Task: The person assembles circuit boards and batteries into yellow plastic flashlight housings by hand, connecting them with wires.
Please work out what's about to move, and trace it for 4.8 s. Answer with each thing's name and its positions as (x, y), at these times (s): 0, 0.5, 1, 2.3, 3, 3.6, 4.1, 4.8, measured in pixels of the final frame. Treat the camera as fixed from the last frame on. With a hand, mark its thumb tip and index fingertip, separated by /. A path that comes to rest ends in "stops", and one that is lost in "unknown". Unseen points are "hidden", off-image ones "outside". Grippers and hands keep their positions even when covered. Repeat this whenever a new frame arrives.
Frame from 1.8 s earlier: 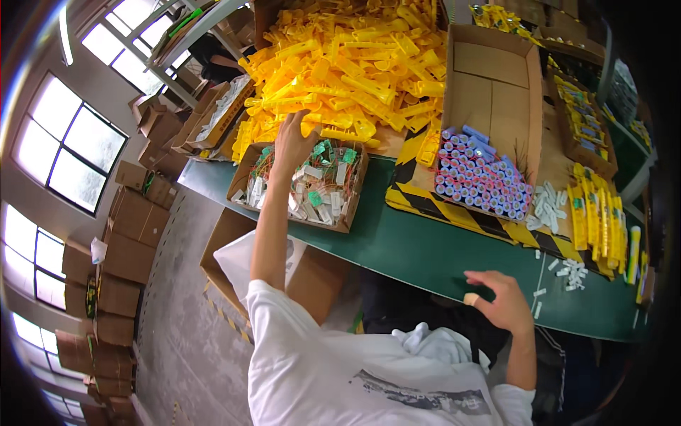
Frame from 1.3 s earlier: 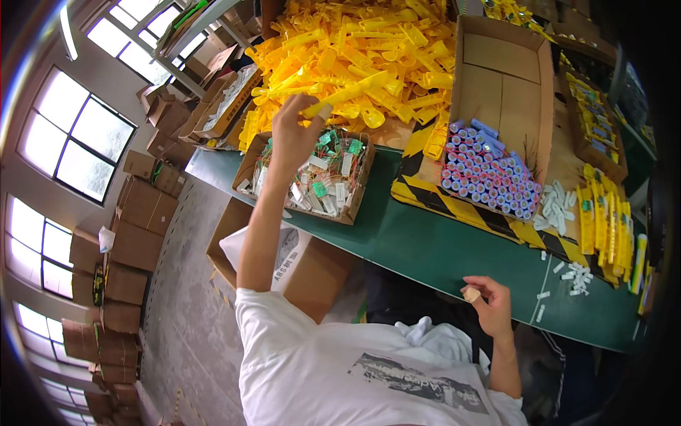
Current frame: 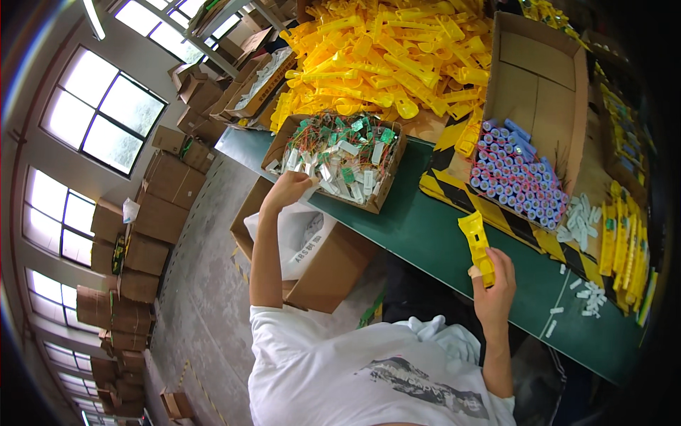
yellow flashlight housing half: (478, 247) (477, 249) (472, 251) (463, 255) (463, 255) (467, 249) (466, 261) (518, 281)
green circuit board wired to white LED module: hidden hidden hidden (489, 311) (471, 321) (512, 300) (519, 296) (534, 286)
left hand: (313, 177)/(309, 189) (333, 160)/(323, 150) (325, 149)/(322, 143) (493, 319)/(484, 311) (473, 276)/(463, 231) (489, 277)/(487, 252) (510, 294)/(504, 272) (532, 323)/(540, 306)
right hand: (479, 270)/(490, 250) (477, 273)/(487, 253) (476, 273)/(486, 255) (542, 288)/(523, 271) (469, 337)/(466, 338) (505, 312)/(513, 291) (515, 301)/(518, 304) (526, 303)/(530, 309)

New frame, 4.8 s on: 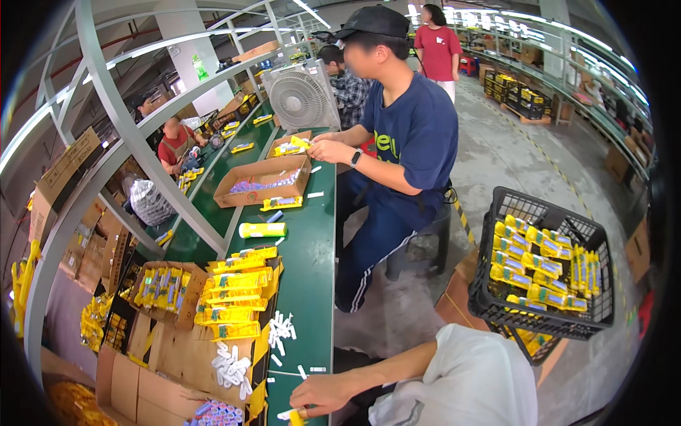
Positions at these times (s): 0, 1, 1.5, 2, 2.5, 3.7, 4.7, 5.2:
yellow flashlight housing half: (296, 419) outside outside outside outside (298, 425) outside outside
green circuit board wired to white LED module: (287, 414) hidden hidden (306, 400) (299, 410) (285, 421) (293, 424) outside
left hand: (308, 416)/(293, 414) outside outside outside outside outside outside outside
right hand: (303, 416)/(308, 405) (298, 423)/(287, 422) (296, 418)/(283, 414) (304, 415)/(306, 408) (290, 404)/(287, 401) (293, 419)/(283, 413) (295, 418)/(296, 416) (295, 423)/(294, 421)

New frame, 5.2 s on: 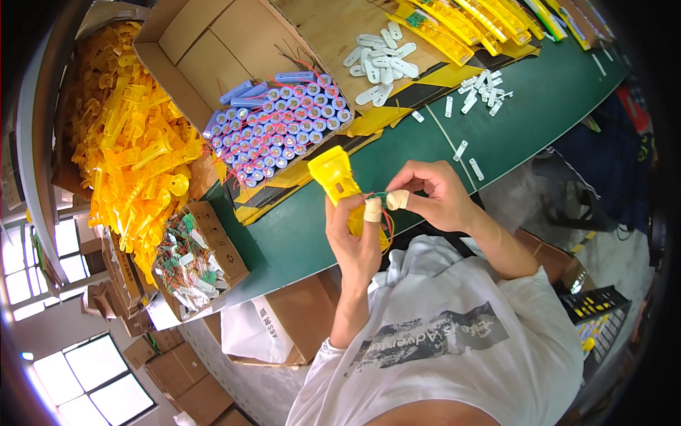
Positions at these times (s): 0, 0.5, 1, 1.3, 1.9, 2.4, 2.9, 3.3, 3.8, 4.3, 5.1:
yellow flashlight housing half: (347, 194) (340, 191) (363, 199) (369, 203) (375, 202) (374, 199) (372, 200) (369, 199) (359, 207) stops
green circuit board wired to white LED module: (379, 197) (382, 193) (363, 207) (370, 191) (374, 190) (375, 189) (369, 190) (366, 186) (353, 197) (347, 194) (348, 193)
left hand: (373, 200)/(365, 196) (377, 197)/(366, 197) (329, 208)/(339, 172) (334, 207)/(356, 176) (348, 198)/(368, 178) (352, 195)/(367, 176) (363, 199)/(368, 182) (354, 193)/(364, 177) (343, 204)/(352, 183) (344, 204)/(337, 180) (348, 197)/(344, 185)
right hand: (395, 197)/(392, 191) (395, 192)/(388, 182) (379, 205)/(378, 196) (383, 189)/(381, 182) (387, 188)/(386, 181) (386, 188)/(386, 181) (381, 191)/(383, 172) (377, 183)/(373, 159) (366, 189)/(357, 165) (331, 28)/(330, 19) (412, 89)/(402, 66)

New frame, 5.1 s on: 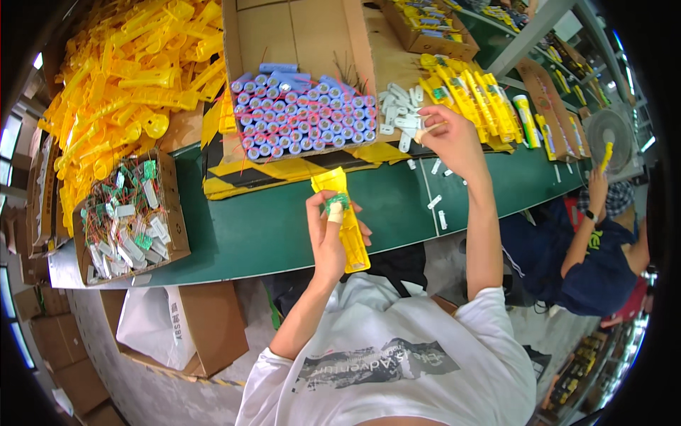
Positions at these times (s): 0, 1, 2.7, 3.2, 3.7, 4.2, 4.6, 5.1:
yellow flashlight housing half: (343, 219) (358, 212) (367, 204) (518, 110) hidden hidden hidden hidden
green circuit board wired to white LED module: (337, 202) (359, 205) (364, 201) (520, 99) hidden hidden hidden hidden
small white plastic switch piece: (421, 125) (371, 205) hidden hidden hidden hidden hidden hidden
yellow flashlight housing half: hidden hidden hidden hidden hidden hidden (159, 96) (115, 321)
left hand: (338, 206)/(335, 195) (361, 209)/(356, 196) (343, 207)/(342, 178) (394, 226)/(388, 200) (396, 229)/(398, 216) (243, 141)/(244, 133) (180, 99)/(160, 109) (111, 349)/(95, 334)
right hand: (421, 140)/(420, 121) (375, 222)/(367, 194) (383, 227)/(381, 193) (519, 108)/(525, 103) (497, 69)/(500, 66) (318, 99)/(315, 83) (308, 115)/(302, 93) (166, 244)/(154, 227)

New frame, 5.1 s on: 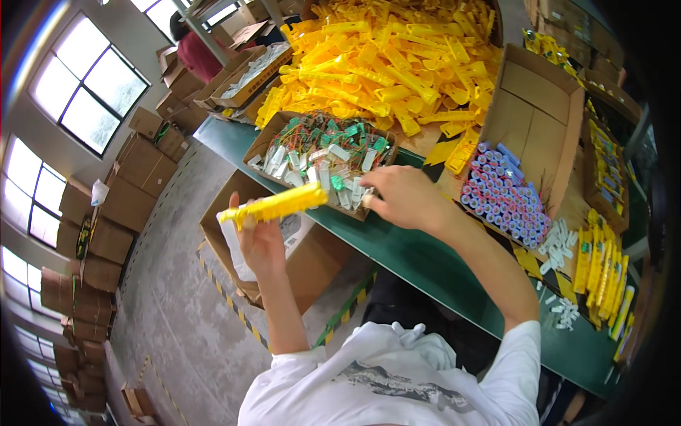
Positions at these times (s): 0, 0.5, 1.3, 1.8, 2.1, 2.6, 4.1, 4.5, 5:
yellow flashlight housing half: (273, 206) (326, 291) (272, 195) (291, 250) (310, 246) (356, 228) (463, 256) (448, 243) (463, 289)
green circuit board wired to white LED module: hidden hidden (312, 169) (328, 141) (365, 160) (422, 191) (478, 279) (471, 242) (490, 272)
left hand: (250, 216)/(242, 195) (315, 279)/(323, 277) (284, 184)/(274, 180) (303, 239)/(295, 236) (324, 239)/(315, 232) (360, 218)/(359, 216) (460, 268)/(459, 236) (457, 269)/(449, 244) (340, 170)/(323, 145)
right hand: (370, 202)/(367, 184) (311, 190)/(313, 187) (318, 174)/(316, 161) (335, 118)/(331, 122) (359, 143)/(358, 146) (432, 179)/(417, 171) (455, 310)/(463, 302) (461, 290)/(467, 283) (491, 294)/(500, 284)

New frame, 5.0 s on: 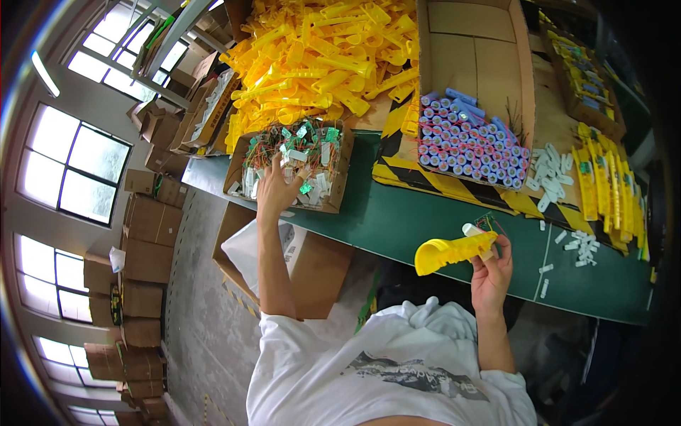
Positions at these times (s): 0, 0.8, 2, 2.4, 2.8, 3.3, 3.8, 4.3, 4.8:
yellow flashlight housing half: (455, 251) (442, 275) (458, 278) (539, 320) (534, 319) (532, 309) (515, 292) (496, 259) (458, 271)
green circuit board wired to white LED module: (480, 226) (471, 240) (483, 241) (546, 262) (550, 271) (549, 264) (543, 265) (535, 249) (511, 265)
tangled bunch of wired circuit boards and LED modules: (289, 149) (272, 142) (227, 72) (450, 152) (479, 219) (471, 227) (474, 222) (460, 211) (460, 211)
left hand: (302, 172)/(281, 155) (242, 133)/(231, 119) (190, 55)/(185, 42) (418, 127)/(417, 101) (459, 229)/(474, 224) (451, 242)/(457, 207) (485, 239)/(495, 204) (483, 292)/(485, 240) (502, 277)/(502, 256)
right hand: (487, 249)/(496, 235) (480, 260)/(485, 242) (494, 263)/(500, 243) (553, 293)/(558, 264) (553, 296)/(564, 272) (551, 292)/(563, 269) (543, 290)/(556, 272) (530, 276)/(543, 257) (498, 270)/(507, 253)

